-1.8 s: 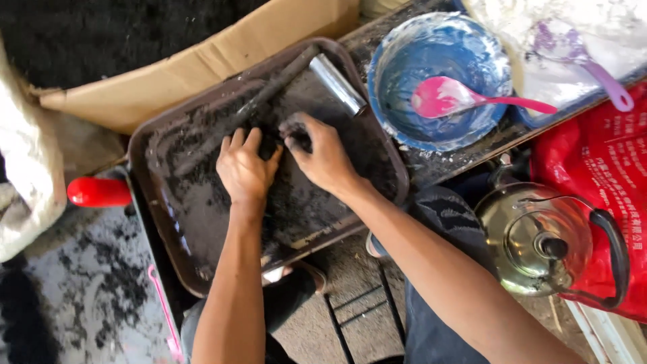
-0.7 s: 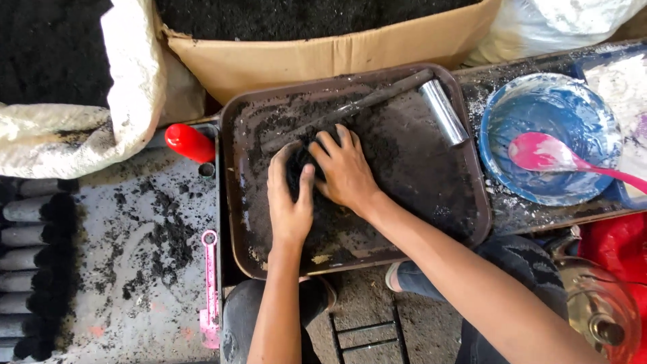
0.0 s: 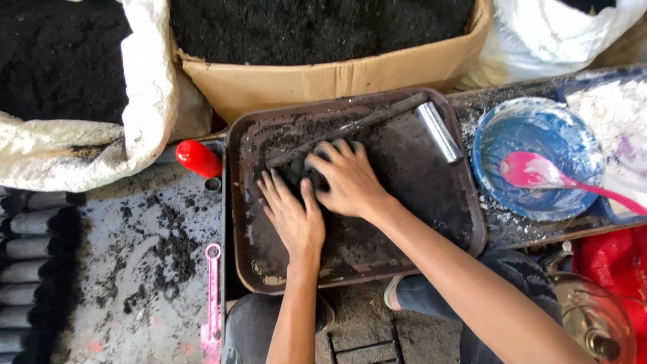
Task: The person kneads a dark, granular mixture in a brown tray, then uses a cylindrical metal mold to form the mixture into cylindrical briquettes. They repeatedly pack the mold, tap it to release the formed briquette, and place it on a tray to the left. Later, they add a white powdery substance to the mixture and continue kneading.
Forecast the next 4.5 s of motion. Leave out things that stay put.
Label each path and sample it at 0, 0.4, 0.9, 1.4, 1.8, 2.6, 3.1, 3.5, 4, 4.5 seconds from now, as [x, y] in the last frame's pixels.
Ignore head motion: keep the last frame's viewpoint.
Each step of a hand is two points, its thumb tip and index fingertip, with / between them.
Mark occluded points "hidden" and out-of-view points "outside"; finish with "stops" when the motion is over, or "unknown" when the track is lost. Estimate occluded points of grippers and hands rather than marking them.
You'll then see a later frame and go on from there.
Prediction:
dark charcoal mixture: [306, 177] [342, 167] [316, 175] [301, 176] [307, 175] [363, 161] [382, 164] [366, 163] [369, 152] [376, 146]
left hand: [307, 180]/[275, 172] [331, 170]/[306, 157] [298, 167]/[298, 153] [285, 162]/[286, 157] [297, 162]/[288, 154] [373, 171]/[363, 156] [396, 193]/[387, 147] [367, 192]/[314, 193] [391, 155]/[359, 137] [384, 157]/[371, 141]
right hand: [321, 193]/[308, 161] [355, 151]/[366, 134] [316, 171]/[320, 147] [313, 179]/[309, 172] [316, 179]/[309, 166] [415, 162]/[423, 152] [424, 154]/[411, 146] [415, 154]/[413, 143] [414, 155]/[413, 146] [421, 151]/[422, 145]

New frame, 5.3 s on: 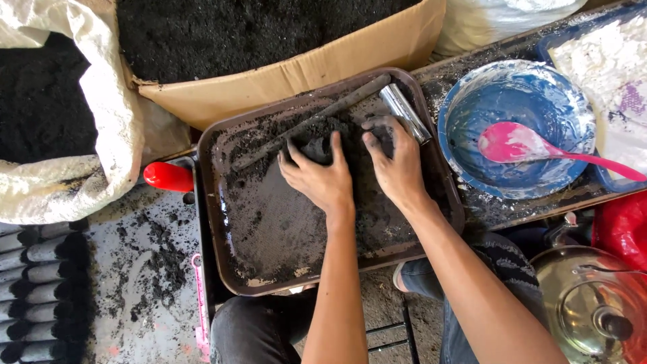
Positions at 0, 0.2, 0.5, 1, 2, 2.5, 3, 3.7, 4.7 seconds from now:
dark charcoal mixture: [321, 147] [326, 144] [332, 137] [317, 159] [245, 183] [231, 190] [268, 192] [315, 162] [303, 158]
left hand: [338, 133]/[290, 144] [340, 149]/[309, 137] [343, 143]/[317, 132] [334, 196]/[300, 146] [216, 173]/[214, 160] [210, 184]/[203, 181] [244, 181]/[233, 164] [338, 171]/[322, 156] [299, 173]/[251, 169]
right hand: [366, 134]/[364, 129] [362, 135]/[364, 129] [365, 140]/[361, 132] [338, 141]/[349, 123] [245, 195]/[234, 164] [252, 195]/[244, 189] [283, 211]/[256, 193] [359, 155]/[359, 145] [359, 148]/[361, 137]

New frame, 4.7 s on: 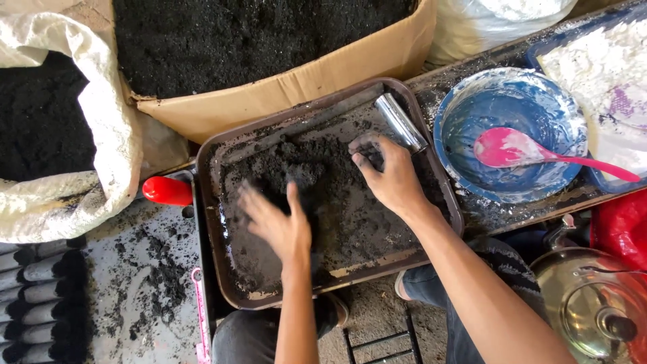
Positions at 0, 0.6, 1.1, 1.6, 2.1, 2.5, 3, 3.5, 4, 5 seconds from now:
dark charcoal mixture: [298, 170] [325, 150] [332, 167] [293, 191] [276, 195] [268, 198] [303, 194] [312, 189] [333, 179] [281, 200]
left hand: [295, 185]/[247, 182] [340, 147]/[321, 145] [350, 170]/[333, 163] [268, 195]/[253, 171] [264, 195]/[259, 176] [248, 195]/[238, 180] [255, 173]/[235, 173] [272, 153]/[262, 146] [335, 166]/[324, 164] [261, 202]/[250, 178]
right hand: [353, 158]/[355, 148] [360, 151]/[356, 143] [361, 144]/[360, 138] [295, 152]/[308, 135] [287, 197]/[277, 187] [279, 195]/[271, 190] [316, 179]/[320, 158] [324, 161]/[328, 153] [337, 149]/[342, 144] [296, 214]/[291, 178]

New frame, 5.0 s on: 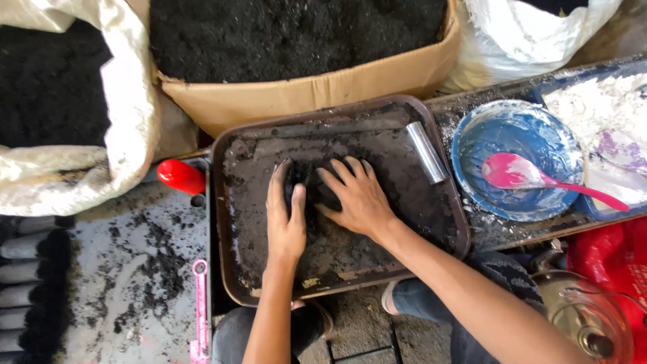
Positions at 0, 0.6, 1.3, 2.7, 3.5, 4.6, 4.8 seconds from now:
dark charcoal mixture: [311, 192] [306, 191] [354, 189] [356, 197] stops
handful of white powder: hidden hidden hidden [557, 107] hidden [344, 188] [344, 191]
left hand: [301, 189]/[289, 165] [290, 184]/[283, 168] [356, 192]/[337, 160] [356, 182]/[342, 163] [347, 179]/[337, 158] [307, 169]/[318, 153] [309, 170]/[319, 154]
right hand: [321, 209]/[320, 173] [312, 193]/[313, 175] [372, 188]/[382, 177] [593, 118]/[569, 113] [633, 89]/[643, 97] [346, 174]/[343, 164] [351, 183]/[340, 170]

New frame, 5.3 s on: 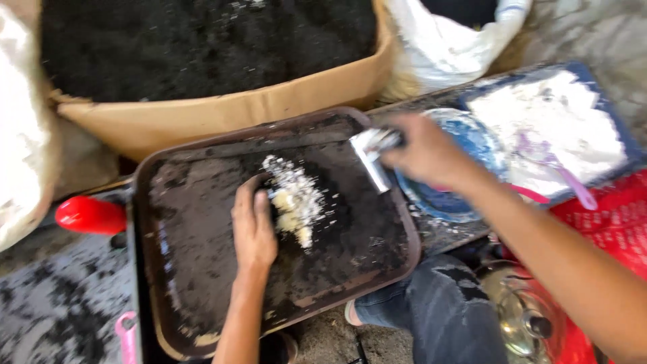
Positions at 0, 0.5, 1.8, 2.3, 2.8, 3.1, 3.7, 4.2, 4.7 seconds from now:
dark charcoal mixture: [308, 212] [308, 212] [308, 212] [286, 207] [285, 207] [286, 217] [284, 214] [288, 214] [281, 217]
handful of white powder: [295, 202] [295, 202] [288, 212] [292, 206] [286, 203] [288, 213] [290, 219] [288, 214] [283, 222]
left hand: [259, 196]/[265, 176] [272, 193]/[275, 175] [240, 195]/[251, 173] [257, 199]/[252, 180] [253, 197]/[249, 174] [253, 202]/[251, 178] [251, 199]/[249, 177] [246, 191]/[240, 174] [258, 193]/[255, 173]
right hand: [381, 156]/[376, 127] [480, 113]/[498, 96] [277, 207]/[268, 184] [262, 202]/[261, 195] [287, 226]/[263, 198] [287, 250]/[264, 190] [265, 211]/[264, 206] [293, 220]/[308, 170] [269, 229]/[261, 209]

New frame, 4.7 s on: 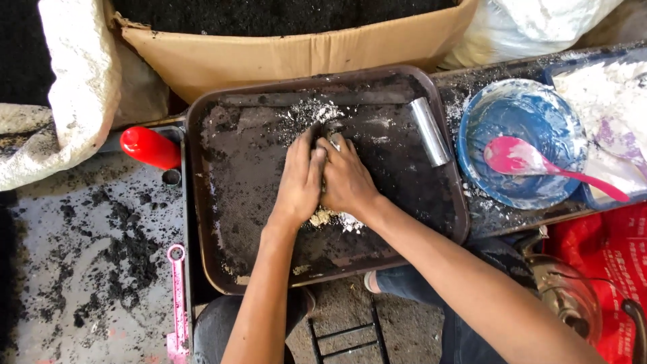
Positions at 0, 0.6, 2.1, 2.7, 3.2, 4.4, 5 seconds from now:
dark charcoal mixture: [329, 177] [325, 182] [333, 186] [328, 189] [329, 173] [337, 188] [311, 194]
handful of white powder: [331, 182] [327, 187] [331, 175] [336, 206] [333, 187] [343, 208] [318, 205]
left hand: [320, 146]/[316, 125] [310, 141]/[309, 126] [336, 175]/[320, 143] [315, 174]/[304, 139] [304, 125]/[292, 107] [328, 149]/[318, 142] [280, 155]/[287, 146]
right hand: [318, 186]/[313, 165] [327, 203]/[321, 156] [331, 215]/[330, 165] [325, 178]/[313, 171] [344, 135]/[344, 121] [333, 150]/[334, 136] [306, 214]/[299, 181]

